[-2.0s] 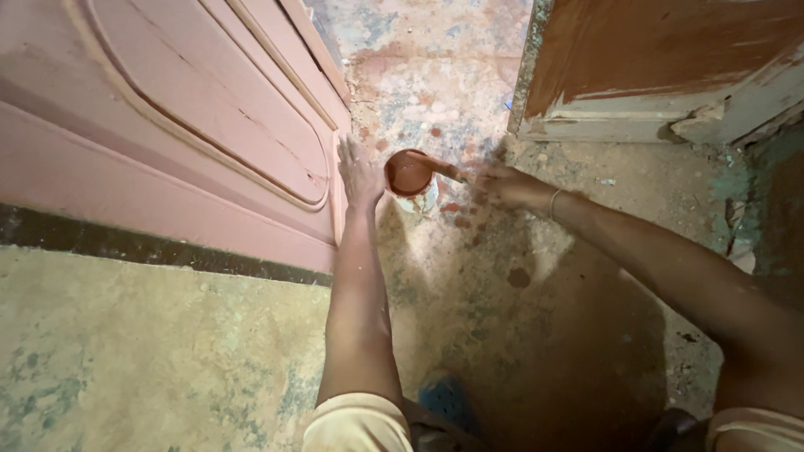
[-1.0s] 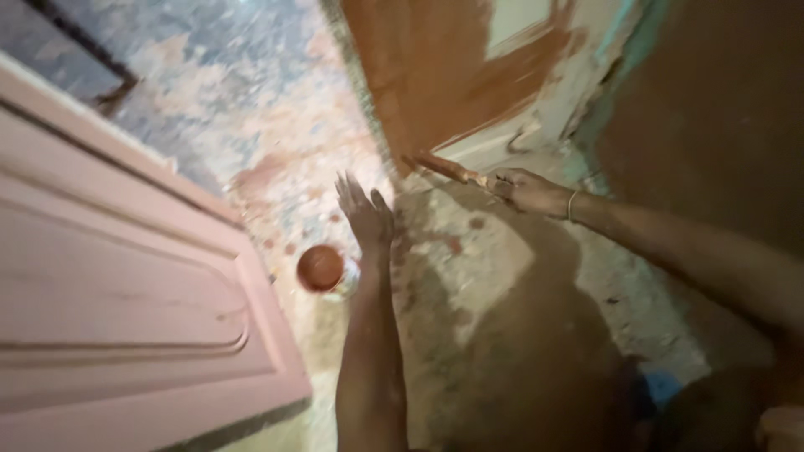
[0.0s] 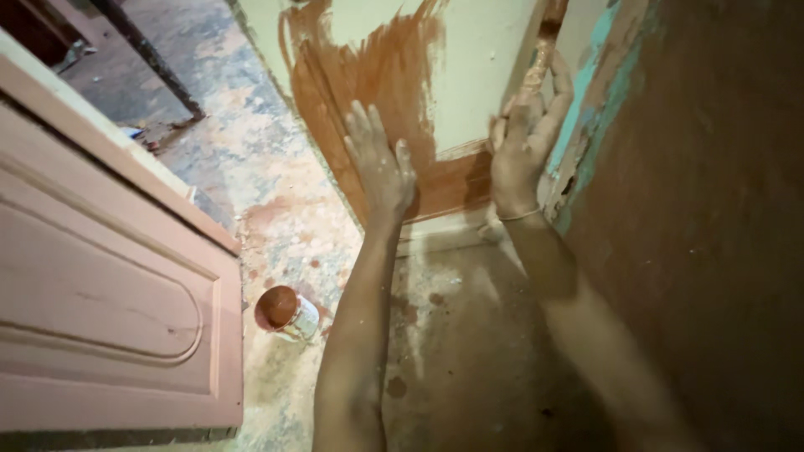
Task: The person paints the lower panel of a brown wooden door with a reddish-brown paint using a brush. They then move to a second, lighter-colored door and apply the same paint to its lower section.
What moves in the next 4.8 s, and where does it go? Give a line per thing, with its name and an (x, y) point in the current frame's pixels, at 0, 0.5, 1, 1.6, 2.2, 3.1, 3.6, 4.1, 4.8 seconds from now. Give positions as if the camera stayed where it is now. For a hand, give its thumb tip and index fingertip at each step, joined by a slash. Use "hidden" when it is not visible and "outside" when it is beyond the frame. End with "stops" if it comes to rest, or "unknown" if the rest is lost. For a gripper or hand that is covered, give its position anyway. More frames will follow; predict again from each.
wide paintbrush with wooden handle: (548, 38) (527, 69) (470, 139) (475, 105) (434, 178) (396, 94) (413, 248) (488, 136) (529, 75)
left hand: (401, 142)/(370, 107) (398, 165)/(374, 119) (421, 162)/(395, 116) (407, 160)/(383, 117) (391, 161)/(364, 120) (358, 162)/(329, 125) (365, 159)/(337, 119) (418, 162)/(397, 120) unknown
right hand: (512, 92)/(552, 54) (495, 135)/(517, 95) (477, 193)/(479, 154) (472, 186)/(479, 151) (440, 213)/(443, 183) (400, 181)/(404, 136) (402, 253)/(408, 221) (482, 195)/(492, 160) (519, 160)/(534, 122)

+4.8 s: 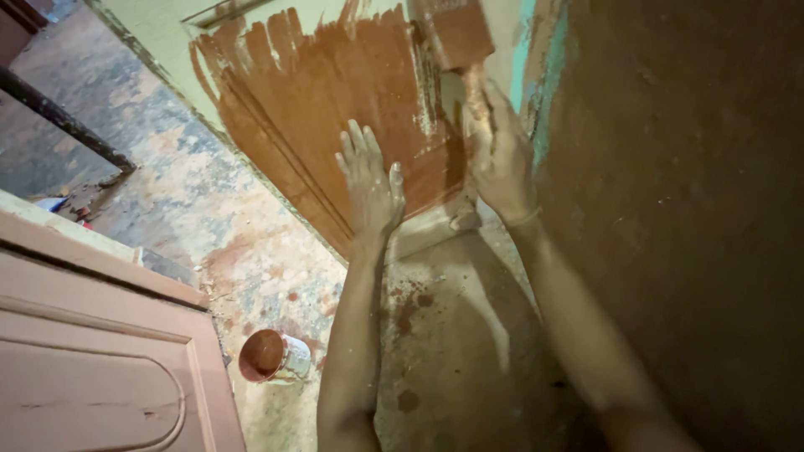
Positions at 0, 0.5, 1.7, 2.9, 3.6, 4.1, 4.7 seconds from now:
wide paintbrush with wooden handle: (467, 60) (446, 205) (452, 95) (434, 151) (442, 77) (440, 135) (401, 135)
right hand: (477, 147)/(483, 106) (459, 220)/(464, 194) (460, 170)/(465, 131) (421, 217)/(439, 172) (449, 146)/(458, 102) (438, 190)/(447, 151) (423, 216)/(424, 184)

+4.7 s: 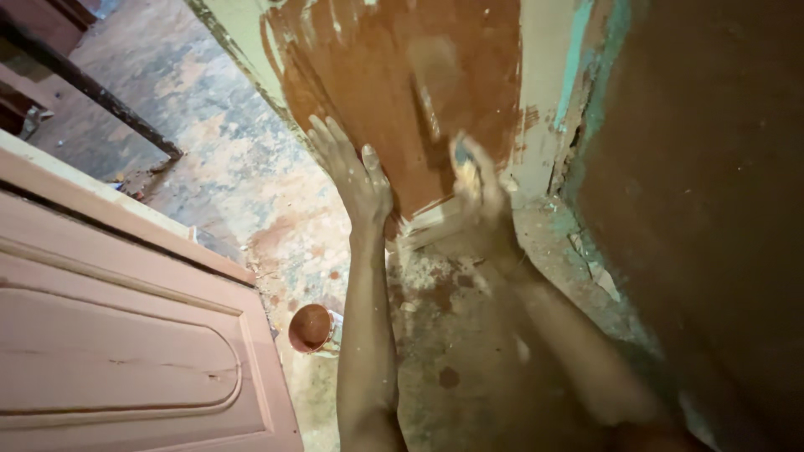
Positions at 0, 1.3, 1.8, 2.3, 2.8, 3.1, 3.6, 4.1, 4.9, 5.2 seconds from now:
wide paintbrush with wooden handle: (447, 110) (420, 260) (527, 205) (420, 255) (492, 209) (411, 276) (502, 213) (487, 227) (423, 242) (405, 219)
left hand: (368, 144)/(329, 118) (359, 209)/(343, 205) (382, 218)/(361, 204) (357, 221)/(345, 216) (375, 217)/(357, 208) stops
right hand: (468, 193)/(470, 161) (412, 255)/(415, 236) (506, 208)/(493, 229) (429, 255)/(429, 241) (491, 205)/(479, 207) (421, 257)/(425, 263) (490, 208)/(485, 214) (482, 226)/(471, 223) (428, 254)/(430, 228) (405, 284)/(414, 238)

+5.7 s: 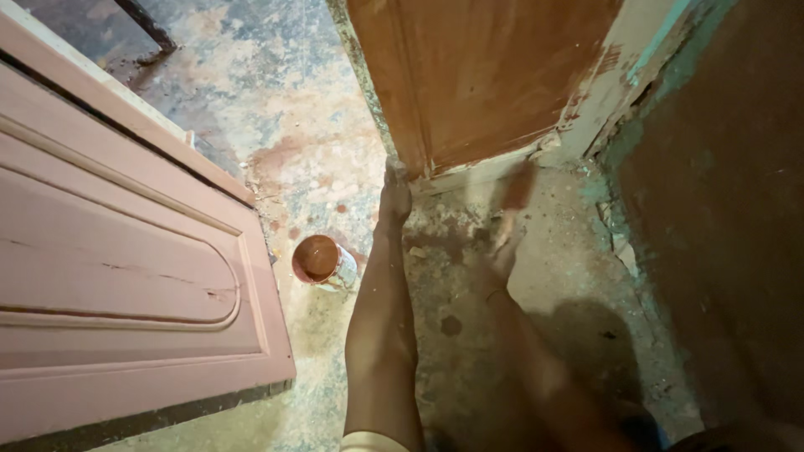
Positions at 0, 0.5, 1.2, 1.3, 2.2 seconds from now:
wide paintbrush with wooden handle: (513, 205) (448, 205) (478, 197) (431, 211) (450, 221)
left hand: (408, 153)/(398, 135) (398, 156)/(381, 148) (398, 154)/(379, 144) (400, 157)/(380, 144) (393, 151)/(374, 145)
right hand: (473, 209)/(483, 196) (449, 219)/(461, 190) (467, 200)/(474, 184) (442, 211)/(445, 192) (444, 221)/(436, 227)

